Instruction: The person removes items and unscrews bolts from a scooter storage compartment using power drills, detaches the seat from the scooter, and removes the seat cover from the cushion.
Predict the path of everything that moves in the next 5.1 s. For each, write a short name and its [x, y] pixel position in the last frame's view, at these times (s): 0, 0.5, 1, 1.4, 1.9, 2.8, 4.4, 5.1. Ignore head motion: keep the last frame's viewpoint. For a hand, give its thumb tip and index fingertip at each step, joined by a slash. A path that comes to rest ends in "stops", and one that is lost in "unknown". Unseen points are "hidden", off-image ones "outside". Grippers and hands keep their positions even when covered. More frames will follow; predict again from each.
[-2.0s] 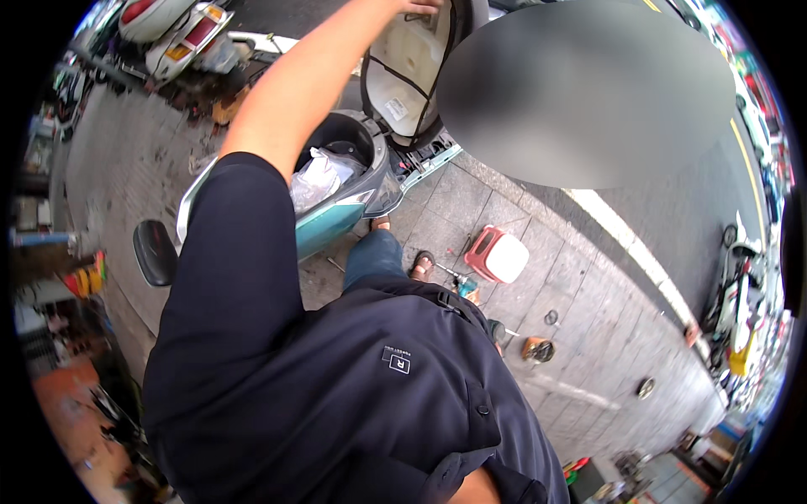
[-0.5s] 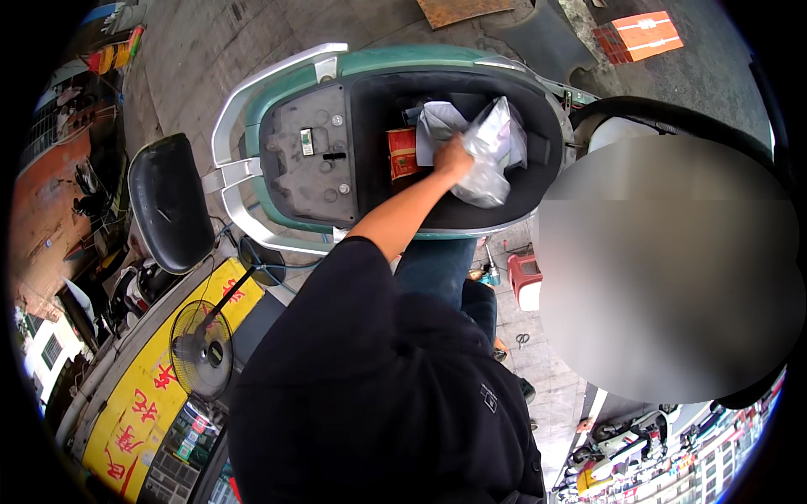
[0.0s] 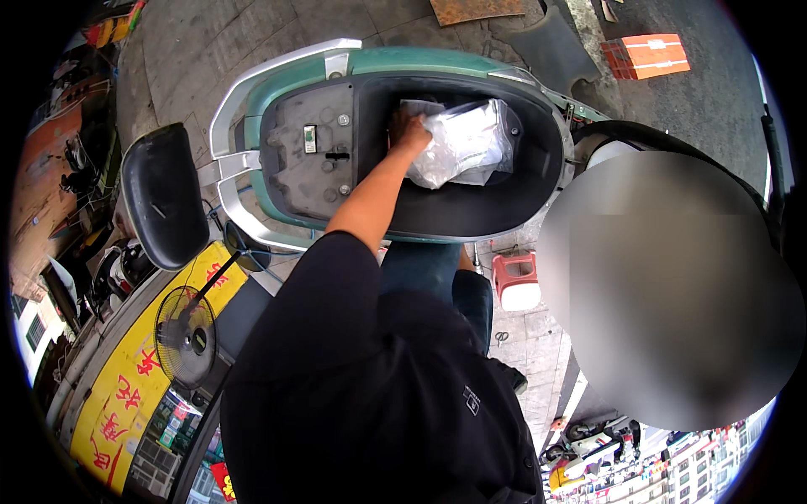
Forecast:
black scooter seat: [624, 145] [624, 145] [624, 145] [624, 145] [691, 328] [673, 255] [428, 139] [401, 71]
silver and gray mesh seat cover: [643, 134] [643, 134] [643, 134] [643, 134] [722, 298] [672, 209] [431, 124] [415, 76]
clear plastic bag with papers: [462, 144] [493, 169] [493, 166] [464, 146] [464, 149] stops
small red box: [395, 132] [421, 162] [423, 151] [407, 113] [404, 117] [400, 125] stops
dark power drill: [513, 378] [516, 380] [525, 375] [502, 377] [476, 363] hidden [444, 351] [413, 281]
left hand: [430, 137]/[428, 112] [478, 169]/[476, 155] [469, 166]/[469, 151] [440, 143]/[421, 116] [726, 357]/[720, 324] [777, 312]/[775, 282] [258, 133]/[266, 124] [181, 135]/[219, 115]
right hand: [492, 381]/[493, 379] [501, 381]/[502, 379] [506, 387]/[507, 384] [487, 391]/[491, 388] [455, 366]/[461, 365] [423, 356]/[425, 355] [429, 348]/[438, 348] [403, 282]/[407, 288]

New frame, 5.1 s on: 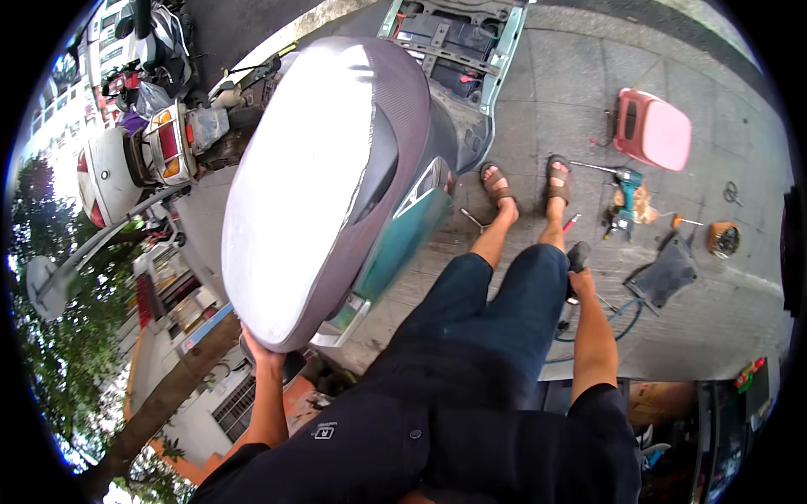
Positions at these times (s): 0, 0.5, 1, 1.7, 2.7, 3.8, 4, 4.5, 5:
black scooter seat: [322, 189] [322, 178] [349, 190] [363, 164] outside outside outside outside outside
silver and gray mesh seat cover: [315, 186] [311, 177] [351, 186] [364, 160] outside outside outside outside hidden
dark power drill: [577, 260] [572, 226] [583, 234] hidden hidden hidden hidden hidden hidden
left hand: [245, 317]/[264, 300] [241, 341]/[254, 322] [284, 310]/[295, 289] [294, 294]/[299, 280] unknown
right hand: [569, 271]/[586, 270] [565, 238]/[574, 237] [611, 230]/[608, 223] [380, 250]/[379, 226] unknown

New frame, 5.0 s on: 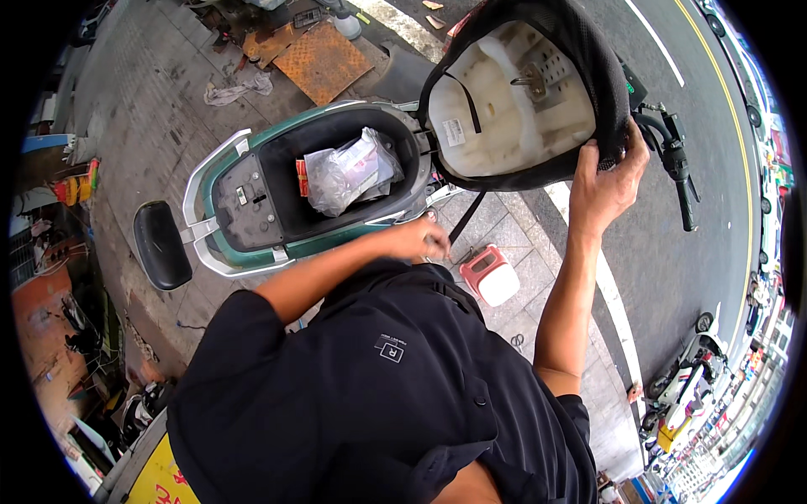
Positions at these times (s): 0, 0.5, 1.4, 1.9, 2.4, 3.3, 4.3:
black scooter seat: [520, 98] [515, 99] [513, 111] [486, 101] [500, 96] [499, 96] [321, 147]
silver and gray mesh seat cover: [593, 82] [586, 80] [562, 75] [531, 64] [550, 61] [566, 43] [397, 99]
left hand: [441, 256]/[442, 252] [494, 294]/[497, 292] [531, 35]/[532, 43] [460, 54]/[464, 38] [497, 26]/[545, 8] outside [246, 42]/[266, 34]
right hand: [596, 140]/[630, 119] [561, 164]/[626, 155] [576, 190]/[583, 184] [570, 156]/[573, 160] [581, 143]/[595, 132] [580, 112]/[567, 120] [432, 128]/[426, 139]

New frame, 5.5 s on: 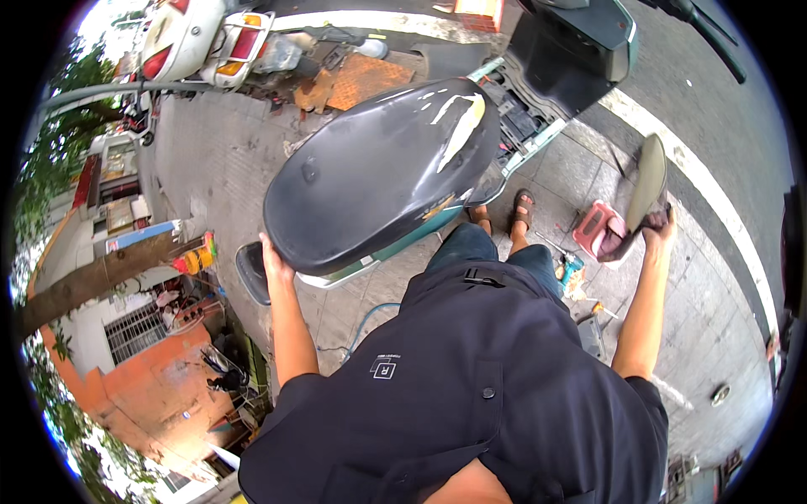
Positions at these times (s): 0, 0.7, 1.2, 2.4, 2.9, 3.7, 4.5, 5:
black scooter seat: [378, 174] [357, 187] [357, 187] [357, 187] [357, 187] hidden hidden hidden
silver and gray mesh seat cover: [637, 202] [600, 216] [440, 238] [302, 361] [272, 352] [207, 299] [181, 283] [177, 271]
left hand: [262, 231]/[283, 220] [362, 270]/[373, 264] [464, 284]/[458, 257] [299, 386]/[300, 376] [272, 373]/[275, 367] [211, 303]/[214, 301] [177, 289]/[180, 284] [180, 274]/[183, 272]
right hand: [673, 205]/[668, 219] [682, 248]/[668, 254] [446, 238]/[438, 250] [291, 346]/[291, 331] [271, 346]/[278, 338] [194, 304]/[184, 300] [186, 284]/[182, 277] [180, 275]/[176, 273]

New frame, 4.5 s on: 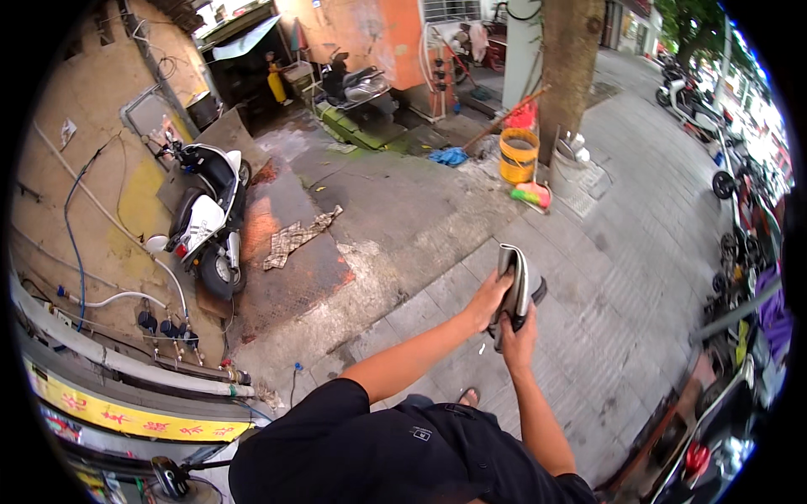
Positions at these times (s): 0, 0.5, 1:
silver and gray mesh seat cover: [516, 290] [543, 205] [594, 193]
left hand: [511, 273]/[516, 269] [535, 211]/[532, 213] [578, 176]/[579, 185]
right hand: [504, 314]/[528, 299] [533, 225]/[542, 207] [592, 194]/[591, 176]

